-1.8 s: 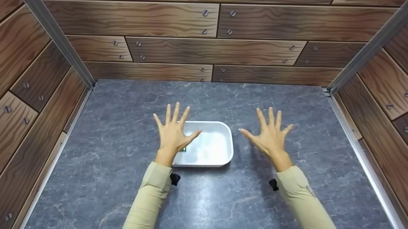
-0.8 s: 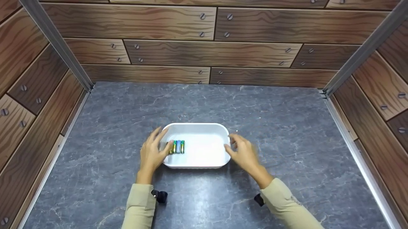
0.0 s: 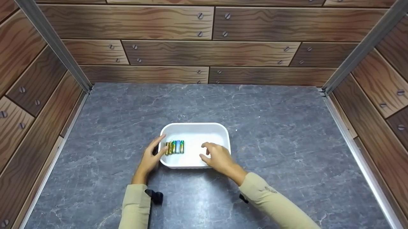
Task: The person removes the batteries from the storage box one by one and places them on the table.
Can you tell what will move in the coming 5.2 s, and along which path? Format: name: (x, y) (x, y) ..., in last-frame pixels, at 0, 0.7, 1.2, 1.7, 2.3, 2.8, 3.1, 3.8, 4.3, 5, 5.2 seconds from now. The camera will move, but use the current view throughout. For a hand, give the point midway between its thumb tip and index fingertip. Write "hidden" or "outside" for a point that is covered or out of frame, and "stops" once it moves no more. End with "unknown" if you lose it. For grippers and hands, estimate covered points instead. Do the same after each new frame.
green and gold battery: (182, 147) (182, 147) (182, 147) (177, 147) (179, 145) (184, 149) (189, 151) (211, 148) (227, 144) (235, 149) (234, 149)
right hand: (207, 153) (189, 150) (185, 149) (184, 151) (186, 149) (191, 152) (195, 154) (216, 150) (232, 148) (239, 151) (239, 150)

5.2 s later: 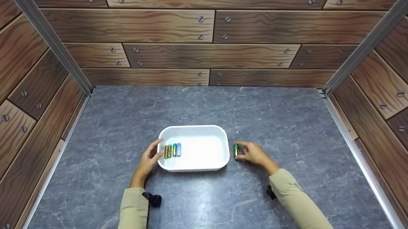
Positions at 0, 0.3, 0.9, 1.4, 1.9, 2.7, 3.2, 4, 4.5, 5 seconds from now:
right hand: (240, 152) (239, 152) (239, 151) (234, 146) (216, 154) (196, 156) (190, 153) stops

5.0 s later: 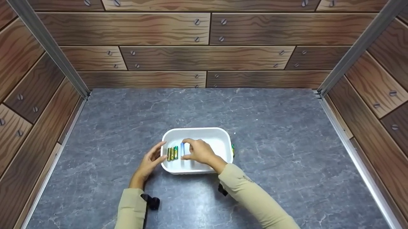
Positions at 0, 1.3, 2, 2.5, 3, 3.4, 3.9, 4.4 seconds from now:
blue battery: (182, 149) (205, 143) (223, 144) (232, 144) (238, 146) (238, 149) stops
right hand: (189, 153) (210, 147) (227, 147) (236, 147) (242, 149) (242, 151) stops

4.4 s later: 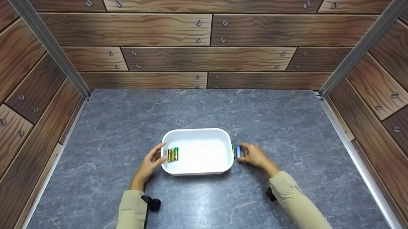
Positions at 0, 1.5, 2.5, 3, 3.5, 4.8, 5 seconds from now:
right hand: (243, 154) (234, 154) (210, 162) (201, 160) (193, 160) (183, 156) (184, 157)

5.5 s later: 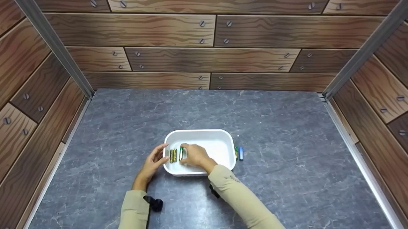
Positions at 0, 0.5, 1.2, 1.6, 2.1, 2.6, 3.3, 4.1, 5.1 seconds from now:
green and gold battery: (181, 154) (183, 153) (186, 151) (189, 150) (196, 152) (202, 150) (212, 150) (225, 148) (240, 149)
right hand: (187, 157) (189, 155) (191, 154) (195, 153) (202, 154) (208, 153) (216, 153) (229, 151) (243, 153)

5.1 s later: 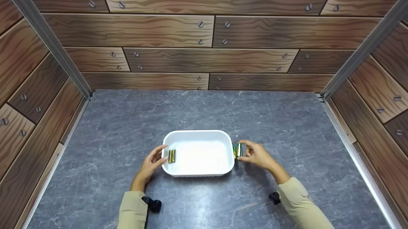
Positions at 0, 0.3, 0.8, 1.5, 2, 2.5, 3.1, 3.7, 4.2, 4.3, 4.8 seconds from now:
green and gold battery: (239, 149) (242, 151) (244, 154) stops
right hand: (242, 153) (245, 155) (248, 156) (250, 157) (250, 154) (244, 150) (230, 151) (213, 157) (198, 161) (196, 161) (188, 160)

